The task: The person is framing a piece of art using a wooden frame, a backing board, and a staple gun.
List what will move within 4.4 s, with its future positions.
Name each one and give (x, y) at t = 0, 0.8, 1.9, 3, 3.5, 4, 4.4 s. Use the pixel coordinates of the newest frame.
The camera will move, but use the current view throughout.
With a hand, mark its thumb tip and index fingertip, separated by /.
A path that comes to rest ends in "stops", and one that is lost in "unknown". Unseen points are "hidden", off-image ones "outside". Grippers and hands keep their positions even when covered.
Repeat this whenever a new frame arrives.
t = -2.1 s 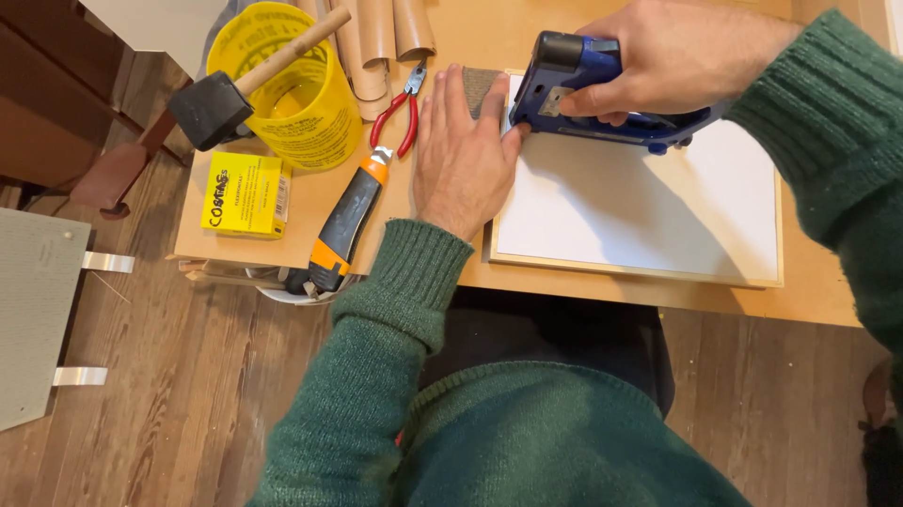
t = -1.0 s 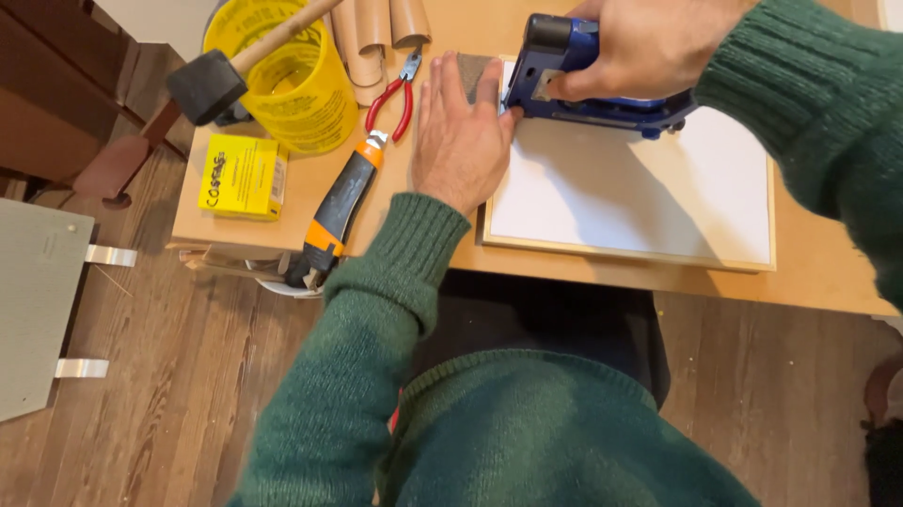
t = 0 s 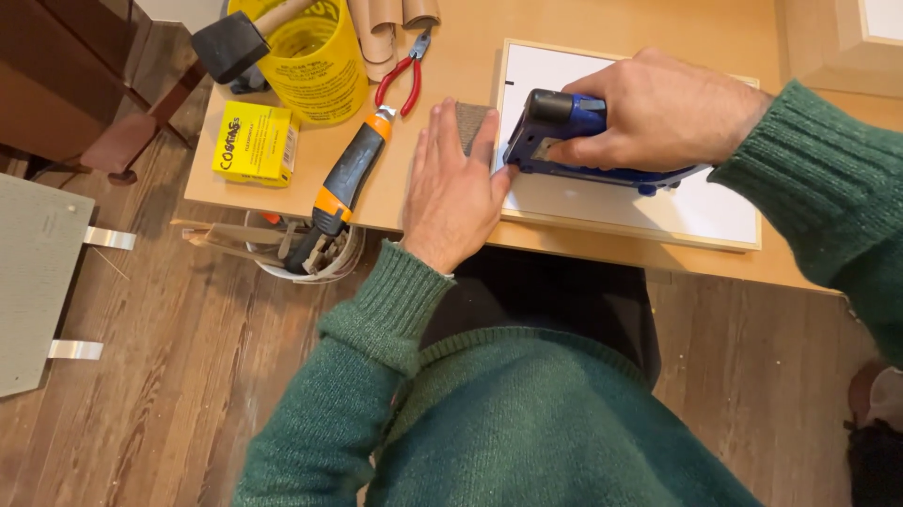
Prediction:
blue staple gun: (595, 144) (590, 140) (603, 142) (643, 129) (743, 67) (748, 62) (735, 61)
wooden block with grey sandpaper face: (471, 144) (472, 142) (460, 191) (786, 225) (770, 154) (771, 134) (756, 128)
left hand: (511, 172)/(486, 109) (508, 170)/(486, 109) (468, 265)/(455, 120) (600, 139)/(618, 122) (692, 116)/(721, 89) (727, 87)/(724, 52) (715, 76)/(727, 45)
right hand: (556, 156)/(564, 121) (549, 152)/(560, 122) (665, 143)/(668, 127) (775, 281)/(809, 229) (768, 202)/(788, 157) (780, 158)/(812, 108) (781, 96)/(790, 80)

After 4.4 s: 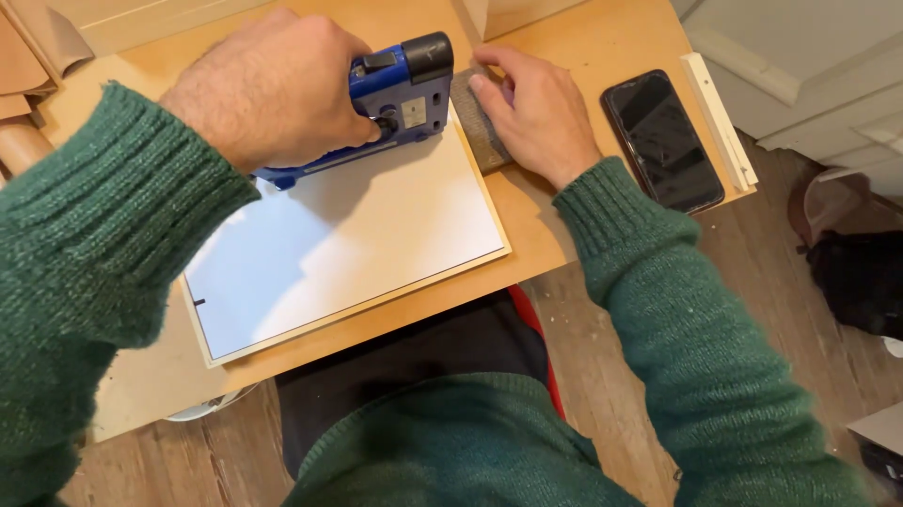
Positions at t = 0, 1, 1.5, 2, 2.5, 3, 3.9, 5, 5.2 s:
blue staple gun: (353, 115) (349, 107) (356, 112) (355, 113) (367, 183) (376, 189) (378, 187) (6, 379) (30, 482)
wooden block with grey sandpaper face: (481, 120) (467, 116) (470, 124) (472, 120) (485, 152) (493, 172) (492, 173) (511, 210) (534, 228)
left hand: (363, 125)/(367, 78) (363, 125)/(331, 128) (371, 115)/(331, 94) (384, 130)/(341, 136) (390, 205)/(340, 188) (399, 211)/(348, 191) (395, 203)/(347, 181) outside outside
right hand: (478, 81)/(486, 54) (463, 78)/(463, 58) (468, 80)/(463, 71) (468, 78)/(461, 66) (478, 112)/(472, 98) (481, 134)/(479, 116) (482, 129)/(481, 118) (521, 274)/(491, 158) (546, 296)/(523, 169)

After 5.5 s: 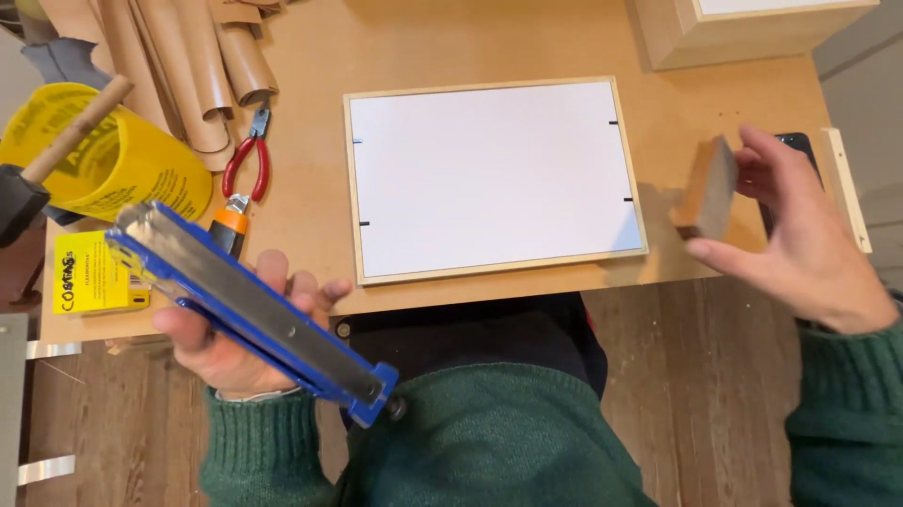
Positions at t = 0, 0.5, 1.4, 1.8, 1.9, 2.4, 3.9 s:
blue staple gun: (247, 310) (295, 335) (332, 375) (357, 364) (359, 363) (369, 352) (702, 230)
wooden block with grey sandpaper face: (708, 192) (440, 44) (484, 287) (512, 248) (510, 219) (497, 145) (510, 159)
wooden frame with white backing board: (492, 177) (492, 177) (492, 177) (510, 150) (501, 120) (491, 51) (479, 39)
left hand: (157, 331)/(244, 296) (211, 355)/(275, 349) (264, 373)/(331, 351) (287, 361)/(364, 335) (288, 361)/(361, 336) (300, 355)/(353, 344) (500, 191)/(487, 163)
right hand: (683, 248)/(742, 127) (416, 44)/(492, 3) (510, 273)/(496, 254) (515, 262)/(512, 227) (505, 233)/(506, 198) (493, 162)/(494, 122) (762, 228)/(666, 200)

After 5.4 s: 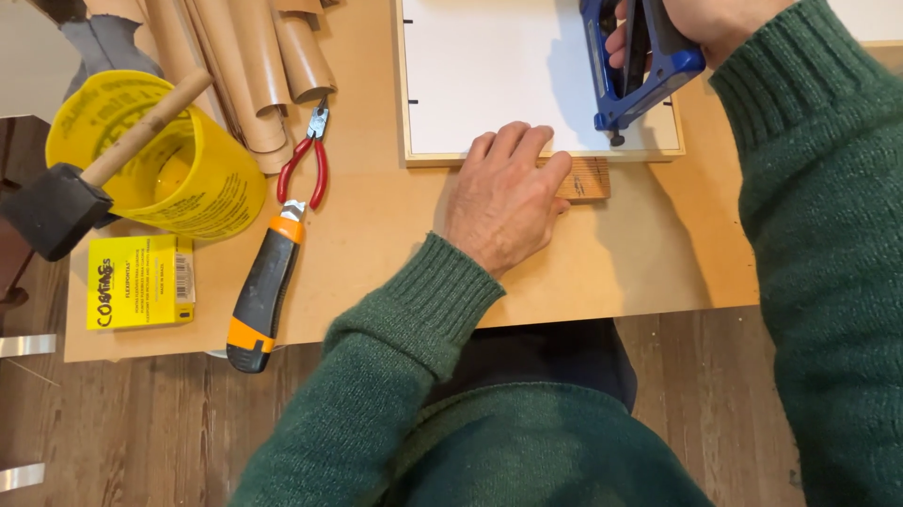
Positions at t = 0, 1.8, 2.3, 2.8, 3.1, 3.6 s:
blue staple gun: (635, 42) hidden hidden hidden (512, 38) (507, 44)
left hand: (562, 206)/(550, 169) (562, 203)/(550, 163) (548, 192)/(539, 172) (538, 185)/(535, 177) (539, 187)/(529, 192) (539, 183)/(533, 187)

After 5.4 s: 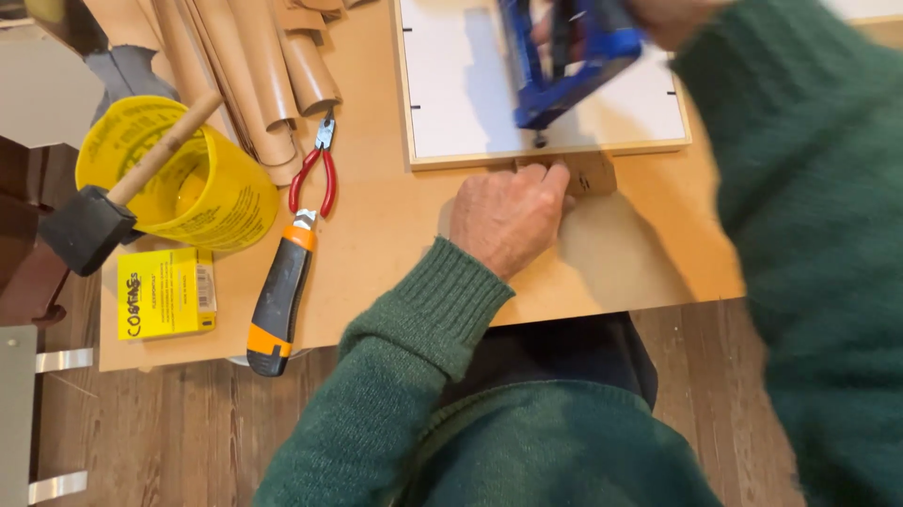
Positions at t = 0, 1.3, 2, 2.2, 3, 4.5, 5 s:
blue staple gun: (567, 49) (809, 178) (853, 162) stops
wooden block with grey sandpaper face: (574, 176) (588, 176) (634, 204) (681, 192) (747, 172) stops
wooden frame with white backing board: (540, 68) (540, 68) (540, 68) (540, 68) (530, 74) (565, 186) (560, 174)
left hand: (562, 193)/(542, 192) (579, 241)/(581, 190) (577, 211)/(574, 204) (491, 112)/(479, 89) (403, 85)/(360, 60) (553, 46)/(532, 17) (532, 43)/(520, 12)
right hand: outside (821, 157)/(868, 147) (629, 235)/(624, 203) (662, 227)/(667, 200) (685, 102)/(687, 70) (585, 394)/(568, 324) (605, 375)/(558, 322)

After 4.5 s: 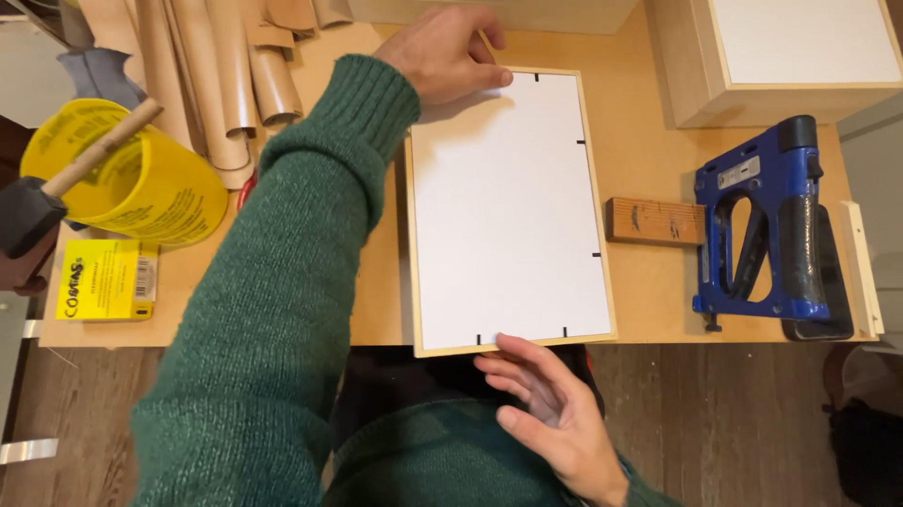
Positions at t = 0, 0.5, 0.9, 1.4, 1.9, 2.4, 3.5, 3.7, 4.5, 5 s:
blue staple gun: (762, 225) (762, 225) (762, 225) (762, 225) (762, 225) (762, 225) (751, 217) (749, 168) (458, 110) (455, 111)
wooden block with grey sandpaper face: (655, 221) (655, 221) (655, 221) (655, 221) (619, 199) (559, 234) (361, 172) (345, 161) (325, 146) (333, 145)
wooden frame with white backing board: (508, 208) (501, 196) (494, 188) stops
left hand: (501, 75)/(487, 46) (484, 71)/(477, 41) (378, 86)/(387, 73) (390, 220)/(392, 164) (395, 228)/(392, 167) (429, 265)/(421, 184) (385, 153)/(314, 100) (394, 157)/(309, 112) (399, 152)/(338, 102) (397, 151)/(344, 108)
right hand: (504, 413)/(503, 343) (513, 396)/(484, 340) (581, 307)/(568, 294) (591, 210)/(585, 170) (613, 224)/(627, 155) (567, 254)/(563, 187) (741, 169)/(735, 195) (730, 138)/(731, 138) (419, 124)/(440, 85) (417, 127)/(438, 104)

